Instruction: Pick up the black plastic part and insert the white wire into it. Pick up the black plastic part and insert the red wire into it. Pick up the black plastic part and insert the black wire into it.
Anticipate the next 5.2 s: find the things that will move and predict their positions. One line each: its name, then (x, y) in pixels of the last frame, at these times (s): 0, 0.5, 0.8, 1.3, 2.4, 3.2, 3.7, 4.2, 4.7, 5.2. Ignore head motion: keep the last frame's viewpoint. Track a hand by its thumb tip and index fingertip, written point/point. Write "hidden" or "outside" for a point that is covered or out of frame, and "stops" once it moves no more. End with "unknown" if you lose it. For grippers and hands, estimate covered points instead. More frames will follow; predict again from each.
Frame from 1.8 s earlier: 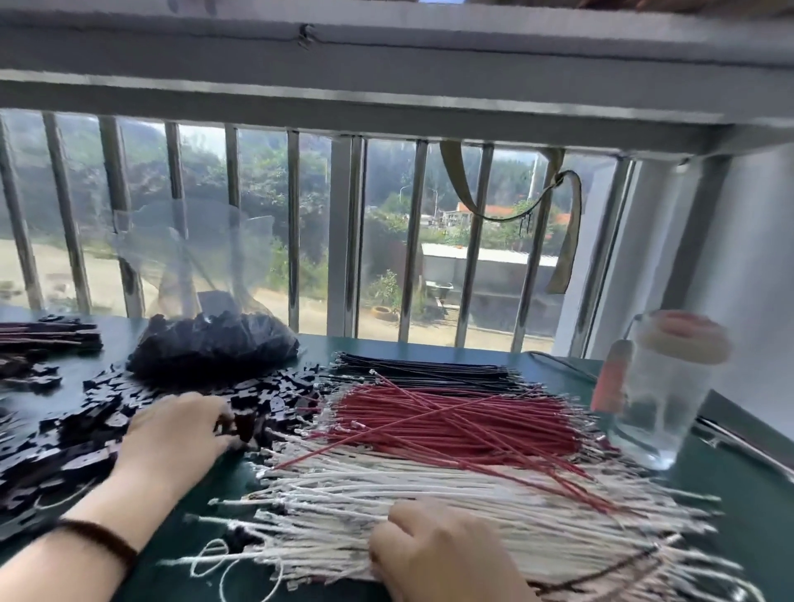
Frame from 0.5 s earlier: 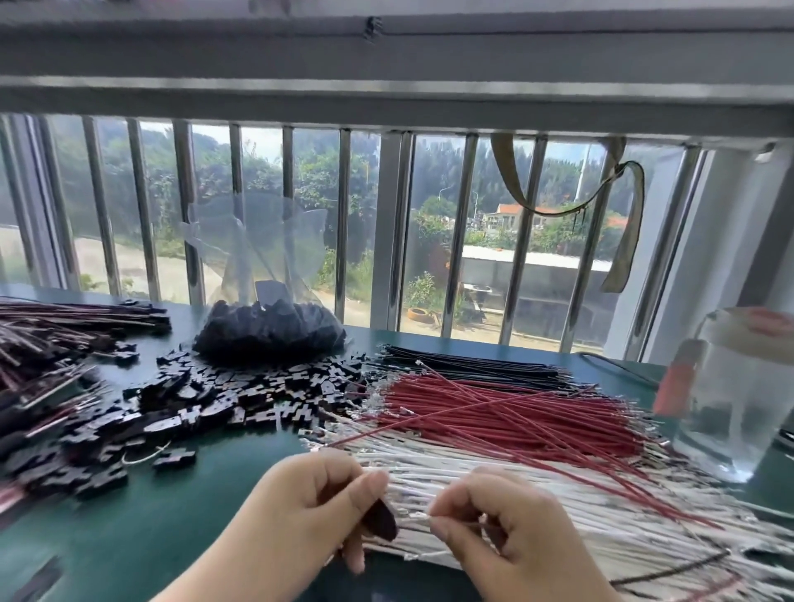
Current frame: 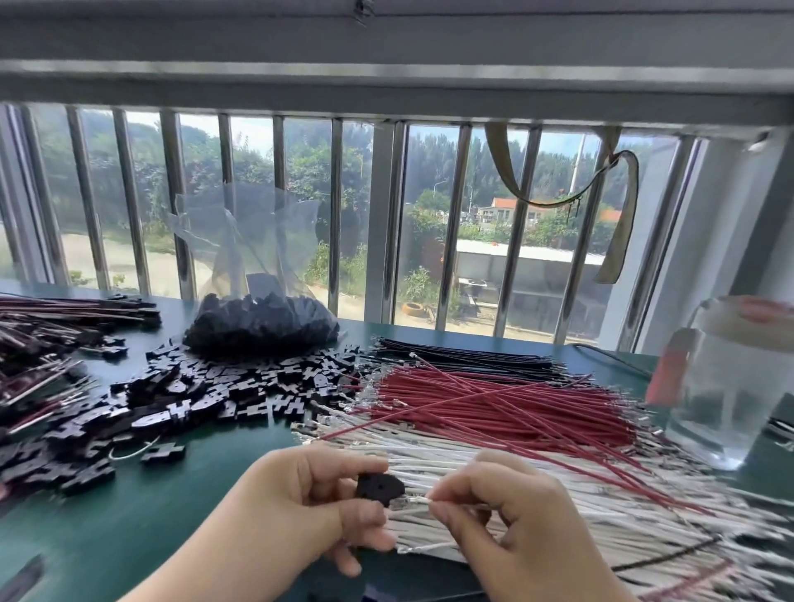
black plastic connector: (381, 488) (393, 507) (402, 511) (398, 494) (350, 485) (351, 480) (364, 483) (368, 490) hidden hidden
white wire: (478, 508) (429, 519) (425, 528) (431, 517) (424, 494) hidden hidden hidden hidden hidden
red wire: (428, 406) (428, 406) (428, 406) (428, 406) (471, 431) (451, 463) (452, 478) (457, 485) hidden hidden
left hand: (388, 530)/(401, 478) (405, 556)/(416, 497) (418, 559)/(426, 499) (408, 521)/(422, 485) (347, 494)/(348, 489) (351, 526)/(367, 477) (372, 493)/(375, 469) (364, 508)/(371, 499) unknown
right hand: (420, 515)/(422, 502) (421, 530)/(423, 514) (414, 540)/(428, 541) (422, 525)/(418, 509) (415, 441)/(398, 433) (391, 486)/(382, 478) (379, 496)/(385, 486) (385, 505)/(407, 509) unknown

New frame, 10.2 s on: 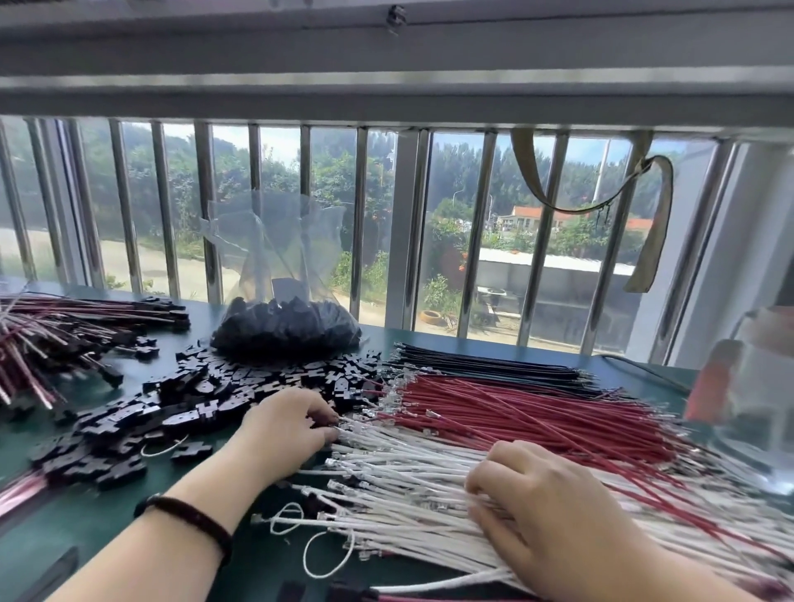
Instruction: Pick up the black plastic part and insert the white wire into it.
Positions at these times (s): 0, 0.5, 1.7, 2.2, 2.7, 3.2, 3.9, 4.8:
black plastic connector: hidden (271, 394) (379, 416) (386, 443) (423, 471) (437, 467) (438, 467) (438, 488)
white wire: hidden (490, 476) (539, 487) (520, 481) (524, 496) (526, 493) (521, 494) (515, 499)
left hand: (341, 426)/(341, 416) (280, 400)/(296, 383) (396, 443)/(403, 421) (403, 450)/(407, 438) (429, 461)/(431, 459) (442, 474)/(442, 464) (449, 495)/(440, 475) (451, 502)/(438, 488)
right hand: (468, 513)/(476, 518) (478, 479)/(479, 485) (486, 465)/(480, 463) (479, 467)/(474, 468) (475, 479)/(473, 486) (470, 486)/(476, 497) (461, 498)/(468, 491) (465, 508)/(472, 505)

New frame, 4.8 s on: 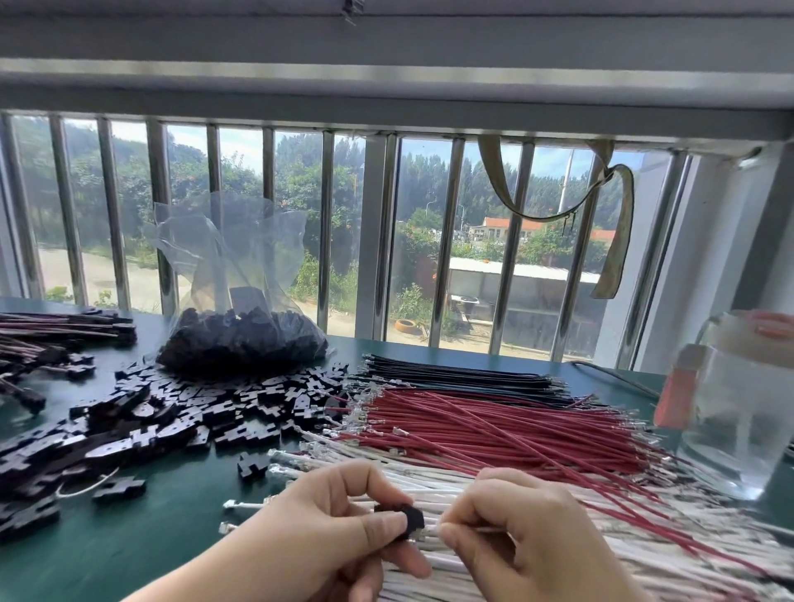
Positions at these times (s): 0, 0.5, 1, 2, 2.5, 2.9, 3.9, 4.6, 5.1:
black plastic connector: (402, 520) (409, 511) (410, 525) (392, 530) (391, 537) (402, 531) (417, 507) (396, 512) (389, 502)
white wire: (486, 530) (495, 526) (494, 526) (498, 533) (488, 544) (490, 542) (450, 516) (484, 533) (462, 527)
left hand: (415, 538)/(402, 519) (425, 551)/(424, 550) (423, 543)/(411, 533) (401, 544)/(384, 543) (398, 553)/(380, 539) (415, 552)/(402, 541) (427, 570)/(435, 485) (416, 567)/(415, 543) (407, 555)/(399, 527)
right hand: (430, 546)/(439, 539) (433, 535)/(446, 537) (437, 541)/(447, 543) (426, 556)/(431, 548) (424, 565)/(423, 563) (421, 550)/(430, 555) (430, 526)/(455, 544) (417, 532)/(434, 564) (411, 518)/(422, 546)

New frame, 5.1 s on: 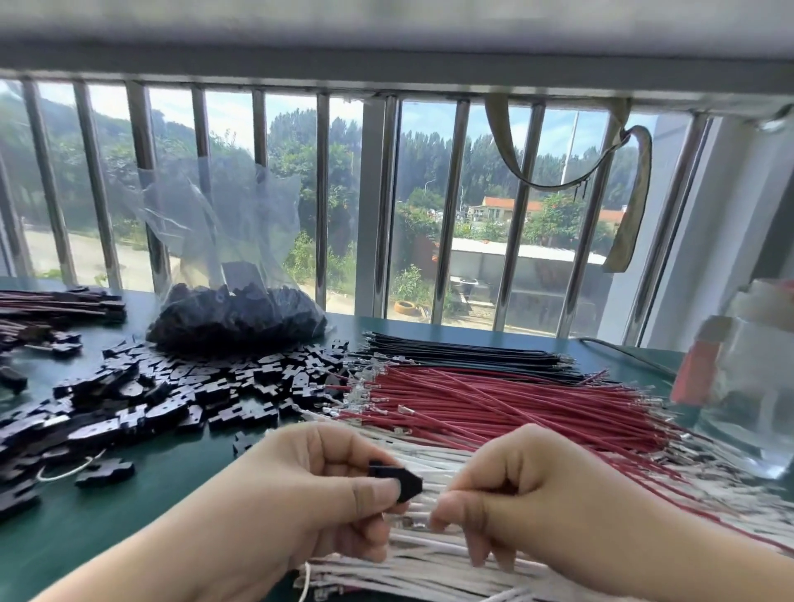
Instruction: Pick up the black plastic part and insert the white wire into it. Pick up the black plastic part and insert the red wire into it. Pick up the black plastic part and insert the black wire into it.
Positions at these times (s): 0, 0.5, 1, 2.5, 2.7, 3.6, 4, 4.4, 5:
black plastic connector: (396, 483) (354, 443) (345, 448) (340, 442) (346, 450) (354, 469) (355, 461) hidden hidden
white wire: (478, 509) (451, 458) hidden hidden hidden hidden hidden hidden hidden
red wire: hidden (483, 409) (466, 430) (466, 438) (460, 443) (442, 462) (454, 456) hidden hidden
left hand: (416, 540)/(406, 509) (363, 467)/(366, 469) (357, 500)/(359, 468) (346, 484)/(363, 460) (364, 487)/(367, 465) (365, 526)/(370, 482) (365, 502)/(368, 479) unknown
right hand: (421, 501)/(432, 530) (437, 413)/(430, 419) (384, 461)/(386, 447) (388, 463)/(391, 454) (381, 467)/(384, 462) (361, 492)/(372, 486) (379, 466)/(388, 468) unknown

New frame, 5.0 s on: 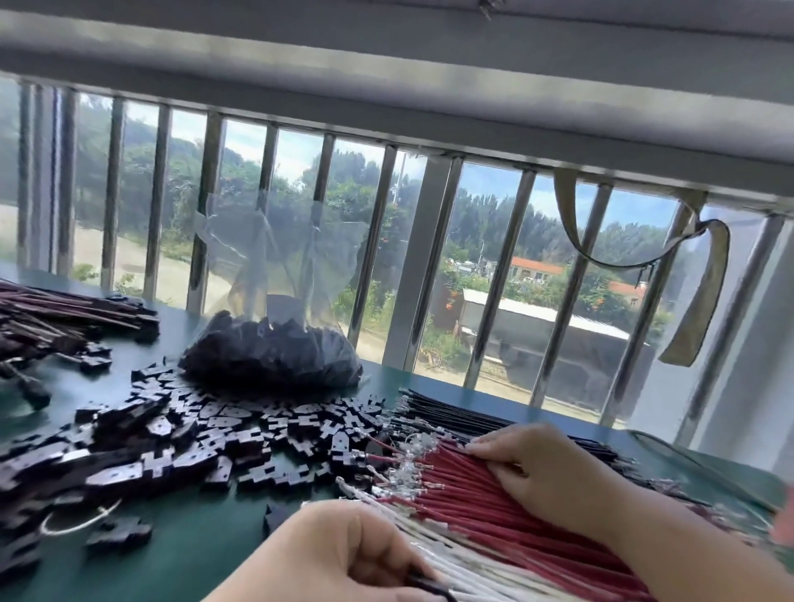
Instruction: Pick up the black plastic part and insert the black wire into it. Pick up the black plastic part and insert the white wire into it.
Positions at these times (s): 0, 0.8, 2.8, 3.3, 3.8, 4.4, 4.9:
black plastic connector: hidden hidden hidden hidden hidden (303, 442) (374, 522)
white wire: hidden hidden hidden hidden hidden outside (656, 565)

